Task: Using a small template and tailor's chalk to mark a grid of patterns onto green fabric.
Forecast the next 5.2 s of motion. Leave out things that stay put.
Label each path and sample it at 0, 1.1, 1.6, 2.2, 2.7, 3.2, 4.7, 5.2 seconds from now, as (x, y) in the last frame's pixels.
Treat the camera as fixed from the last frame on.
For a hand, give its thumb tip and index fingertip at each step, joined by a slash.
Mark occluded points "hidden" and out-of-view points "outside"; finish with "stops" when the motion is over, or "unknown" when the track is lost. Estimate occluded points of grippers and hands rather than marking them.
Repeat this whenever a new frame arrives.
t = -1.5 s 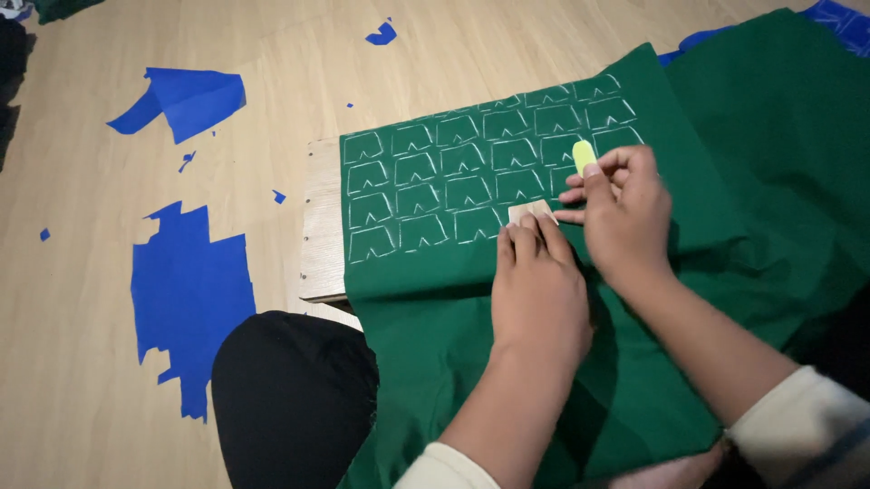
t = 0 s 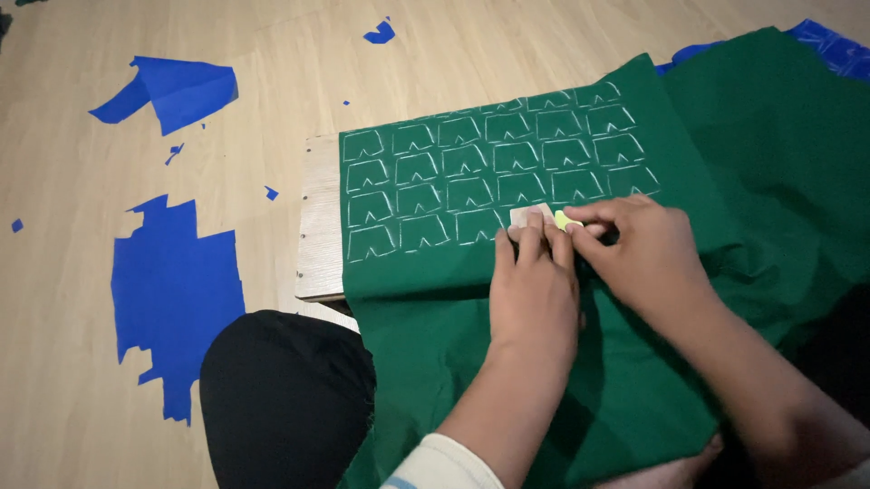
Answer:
yellow-green tailor's chalk: (568, 221) (558, 211) (564, 220) (555, 203) (567, 193) (558, 205) (534, 200) (524, 202)
left hand: (583, 319)/(558, 234) (564, 277)/(558, 223) (564, 290)/(567, 233) (566, 303)/(551, 221) (560, 290)/(558, 230) (562, 277)/(553, 222) (563, 288)/(554, 233) (564, 292)/(555, 234)
right hand: (576, 229)/(570, 216) (567, 211)/(564, 206) (573, 224)/(569, 215) (563, 202)/(560, 194) (575, 190)/(574, 182) (565, 207)/(562, 199) (546, 195)/(540, 194) (539, 197)/(530, 196)

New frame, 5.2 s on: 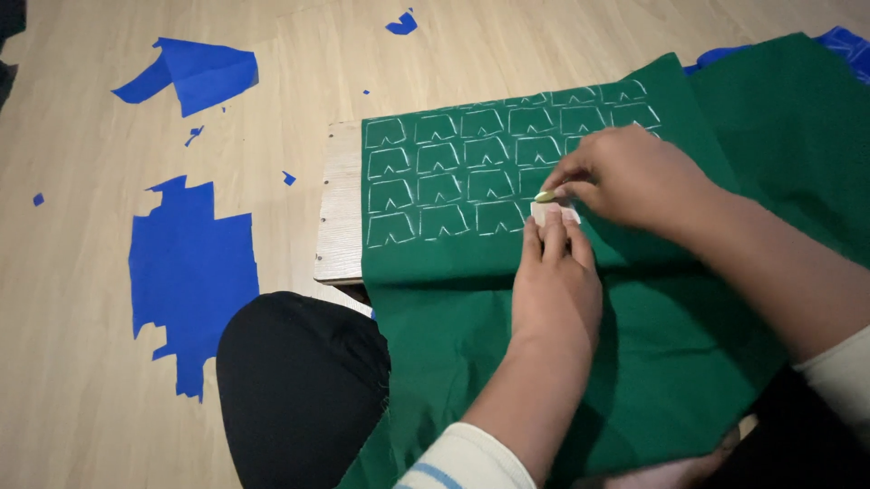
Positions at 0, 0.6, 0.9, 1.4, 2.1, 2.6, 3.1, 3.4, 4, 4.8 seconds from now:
yellow-green tailor's chalk: (546, 196) (533, 200) (535, 201) hidden hidden hidden (530, 205) (531, 203) (563, 184) (607, 158)
left hand: (582, 287)/(576, 229) (587, 312)/(574, 233) (594, 320)/(574, 244) (596, 320)/(570, 249) (592, 315)/(568, 245) (590, 316)/(570, 246) (599, 325)/(571, 226) (596, 332)/(571, 234) (592, 313)/(571, 238) (577, 266)/(570, 220)
right hand: (563, 191)/(553, 190) (554, 193)/(544, 196) (543, 188)/(544, 194) (545, 194)/(543, 199) (546, 198)/(542, 211) (548, 209)/(546, 220) (543, 185)/(544, 191) (548, 183)/(540, 188) (551, 185)/(534, 188) (625, 161)/(614, 145)

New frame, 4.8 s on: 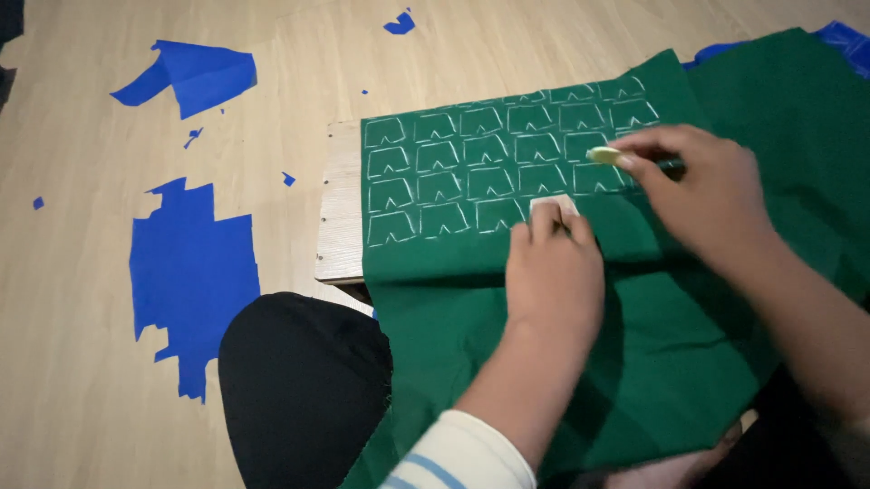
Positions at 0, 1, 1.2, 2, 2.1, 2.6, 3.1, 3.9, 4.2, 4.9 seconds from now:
yellow-green tailor's chalk: (606, 156) (575, 223) (573, 223) (604, 208) (589, 214) (566, 218) stops
left hand: (578, 265)/(570, 219) (521, 220)/(561, 221) (522, 219)/(561, 221) (523, 213)/(562, 218) (523, 214)/(558, 220) (523, 220)/(550, 215) stops
right hand: (625, 159)/(613, 144) (606, 236)/(588, 217) (609, 239)/(587, 216) (621, 217)/(613, 197) (602, 223)/(591, 198) (585, 228)/(572, 216) (583, 231)/(573, 217) (584, 210)/(578, 212) (577, 212)/(576, 216) (583, 212)/(575, 209)

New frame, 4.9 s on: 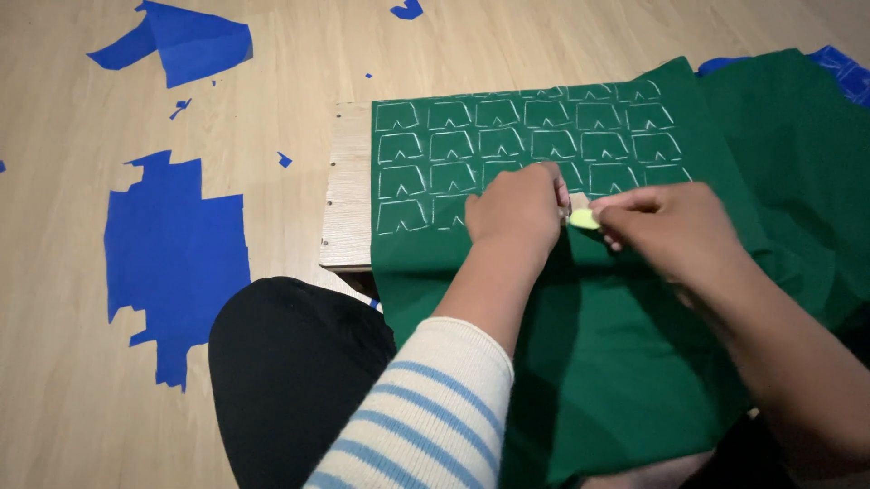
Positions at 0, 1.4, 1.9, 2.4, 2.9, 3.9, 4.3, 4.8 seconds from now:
yellow-green tailor's chalk: (585, 219) (585, 222) (569, 228) (561, 227) (566, 225) (644, 180) (648, 179) (648, 173)
small beige shorts-shaped template: (571, 206) (571, 208) (569, 209) (571, 209) (572, 210) (573, 209) (568, 207) (606, 224)
left hand: (535, 215)/(565, 215) (532, 212)/(564, 216) (540, 216)/(564, 209) (533, 215)/(564, 207) (533, 216)/(564, 207) (527, 222)/(559, 216) (518, 241)/(552, 215) (592, 232)/(588, 217)
right hand: (600, 212)/(590, 209) (602, 236)/(600, 217) (587, 233)/(585, 218) (584, 238)/(574, 226) (593, 233)/(582, 221) (656, 189)/(656, 176) (656, 187)/(655, 176) (660, 181)/(657, 172)

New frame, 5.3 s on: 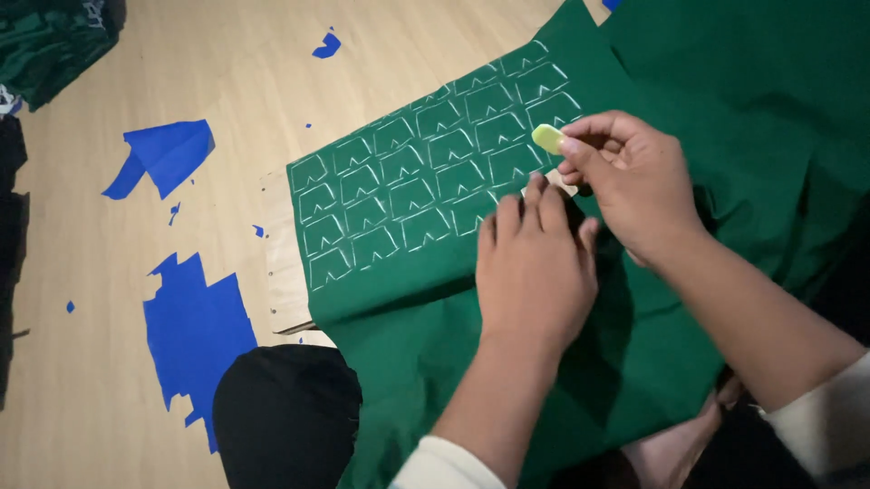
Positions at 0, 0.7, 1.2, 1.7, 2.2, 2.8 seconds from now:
yellow-green tailor's chalk: (549, 139) (556, 148) (580, 136) (595, 128) stops
small beige shorts-shaped template: (553, 186) (538, 185) (536, 184) (535, 184) (538, 191) (538, 194)
left hand: (596, 225)/(550, 190) (622, 260)/(557, 196) (617, 258)/(552, 194) (612, 255)/(549, 194) (637, 260)/(554, 199) (626, 269)/(553, 198)
right hand: (562, 142)/(561, 129) (576, 147)/(573, 134) (601, 134)/(597, 125) (617, 128)/(615, 115) (600, 128)/(605, 127) (601, 131)/(607, 131)

